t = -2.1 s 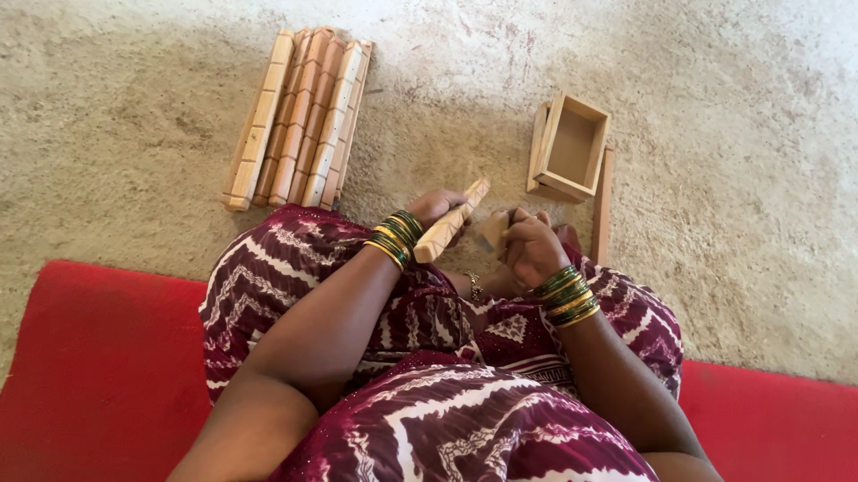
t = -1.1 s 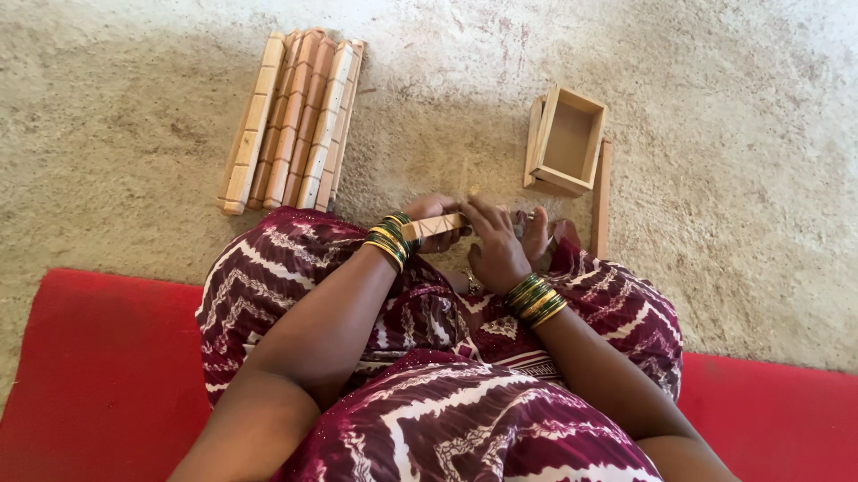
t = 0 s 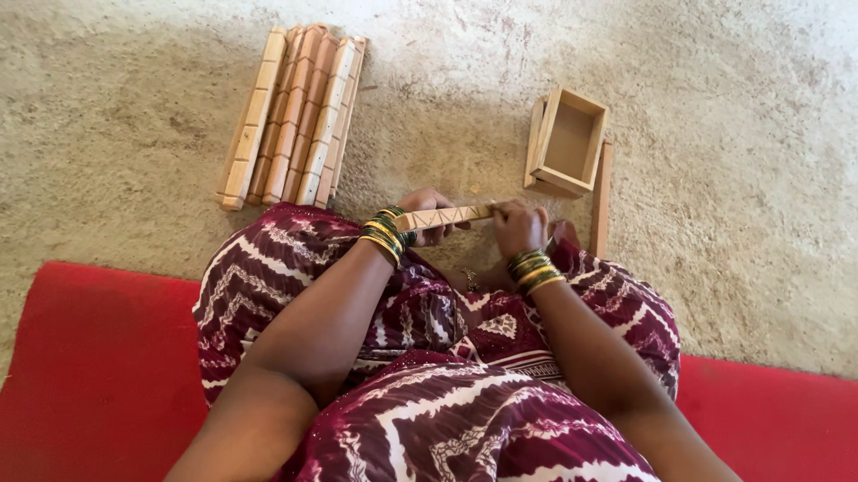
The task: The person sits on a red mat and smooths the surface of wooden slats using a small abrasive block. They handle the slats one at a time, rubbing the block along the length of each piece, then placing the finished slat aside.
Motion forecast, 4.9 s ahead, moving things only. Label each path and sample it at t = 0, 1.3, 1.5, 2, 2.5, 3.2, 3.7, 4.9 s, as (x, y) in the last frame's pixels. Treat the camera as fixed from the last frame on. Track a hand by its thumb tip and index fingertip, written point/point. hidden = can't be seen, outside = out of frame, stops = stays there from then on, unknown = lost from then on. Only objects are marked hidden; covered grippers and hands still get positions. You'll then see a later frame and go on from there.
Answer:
carved wooden slat: (459, 214) (437, 191) (442, 192) (470, 198) (443, 192) (446, 194) (443, 193) (447, 185)
small abrasive block: (493, 209) (441, 184) (479, 201) (392, 161) (500, 203) (466, 196) (484, 205) (500, 211)
left hand: (462, 207)/(473, 228) (396, 125)/(414, 126) (393, 125)/(407, 119) (384, 108)/(414, 108) (376, 123)/(388, 121) (356, 103)/(388, 121) (363, 106)/(388, 121) (385, 103)/(407, 101)
right hand: (494, 208)/(492, 206) (444, 195)/(440, 190) (482, 199)/(480, 199) (398, 172)/(395, 166) (496, 196)/(497, 195) (461, 193)/(464, 189) (483, 196)/(481, 194) (500, 214)/(497, 208)

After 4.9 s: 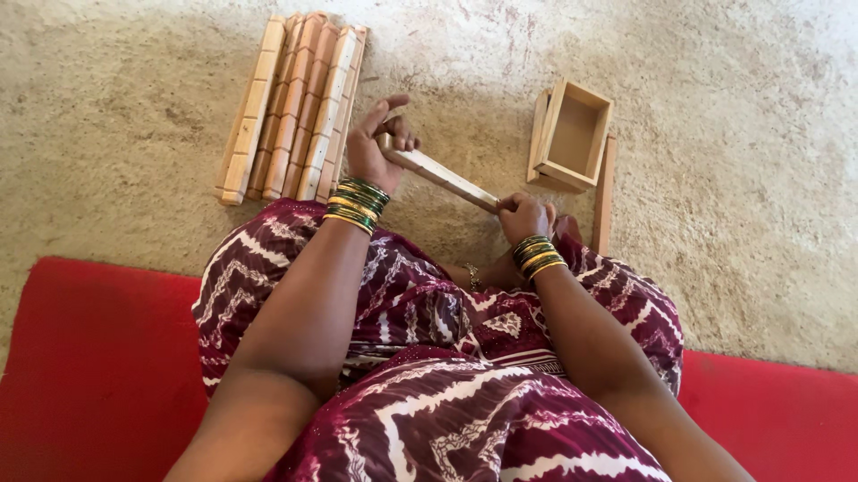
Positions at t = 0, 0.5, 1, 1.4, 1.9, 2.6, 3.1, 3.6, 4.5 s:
carved wooden slat: (449, 179) (428, 166) (445, 178) (423, 166) (431, 174) (440, 177) (439, 175) (448, 178) (431, 164)
small abrasive block: (501, 205) (432, 169) (480, 192) (433, 172) (478, 196) (474, 197) (452, 186) (480, 194) (437, 155)
left hand: (387, 95)/(409, 93) (394, 115)/(406, 84) (384, 91)/(398, 97) (390, 106)/(390, 92) (354, 104)/(355, 106) (383, 82)/(384, 89) (390, 77)/(379, 106) (401, 83)/(397, 93) (406, 84)/(404, 88)
right hand: (501, 208)/(498, 202) (435, 174)/(431, 169) (477, 193)/(479, 189) (428, 174)/(428, 172) (477, 199)/(483, 198) (472, 191)/(474, 189) (445, 187)/(450, 181) (475, 195)/(477, 195) (435, 167)/(439, 161)

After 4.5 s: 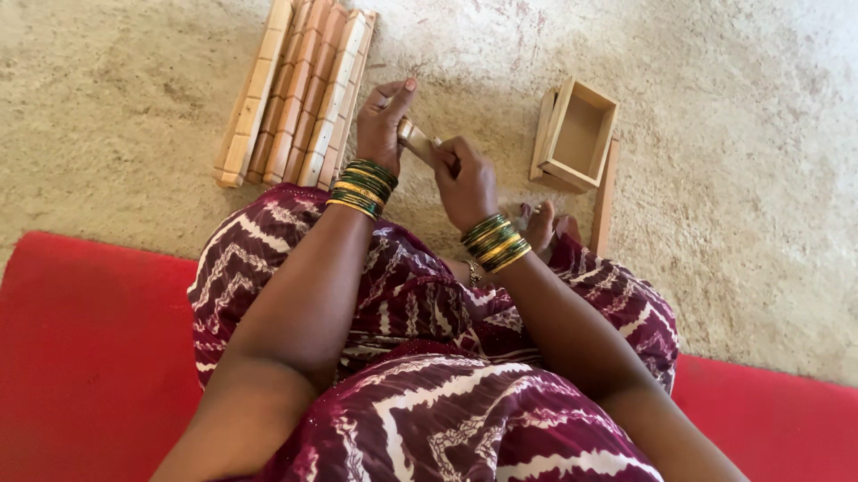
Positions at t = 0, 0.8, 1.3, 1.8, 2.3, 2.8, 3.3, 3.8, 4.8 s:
carved wooden slat: (434, 157) (436, 152) (462, 181) (458, 182) (449, 184) (445, 183) (446, 182) (451, 172) (453, 168)
small abrasive block: (440, 149) (444, 142) (471, 169) (482, 188) (464, 184) (469, 193) (503, 209) (482, 190) (476, 182)
left hand: (414, 74)/(411, 78) (441, 90)/(431, 103) (444, 96)/(445, 106) (388, 92)/(413, 100) (375, 94)/(403, 101) (358, 89)/(381, 95) (381, 105)/(394, 100) (406, 97)/(425, 92) (405, 84)/(417, 82)
right hand: (438, 160)/(442, 154) (442, 156)/(448, 149) (472, 177)/(475, 168) (481, 193)/(485, 187) (469, 194)/(467, 186) (468, 201)/(468, 190) (502, 204)/(499, 201) (483, 194)/(481, 185) (478, 186)/(476, 179)

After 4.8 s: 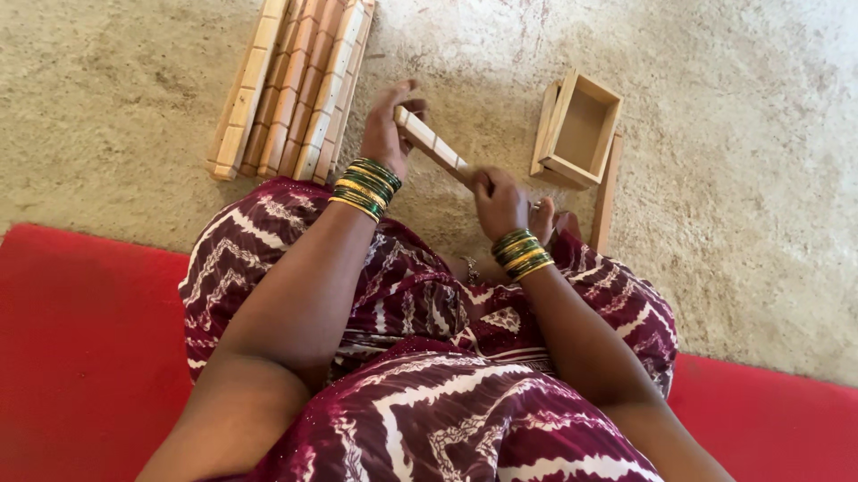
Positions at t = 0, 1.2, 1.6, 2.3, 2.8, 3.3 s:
carved wooden slat: (453, 162) (450, 157) (453, 156) (447, 155) (438, 143) (435, 144)
small abrasive block: (476, 177) (504, 195) (499, 194) (511, 194) hidden hidden
left hand: (405, 75)/(417, 73) (416, 85)/(427, 100) (442, 107)/(441, 103) (411, 84)/(421, 102) (387, 75)/(398, 88) (381, 69)/(392, 83)
right hand: (478, 180)/(476, 174) (501, 198)/(501, 183) (499, 196)/(497, 181) (510, 193)/(511, 179) (512, 176)/(503, 191) (519, 174)/(498, 177)

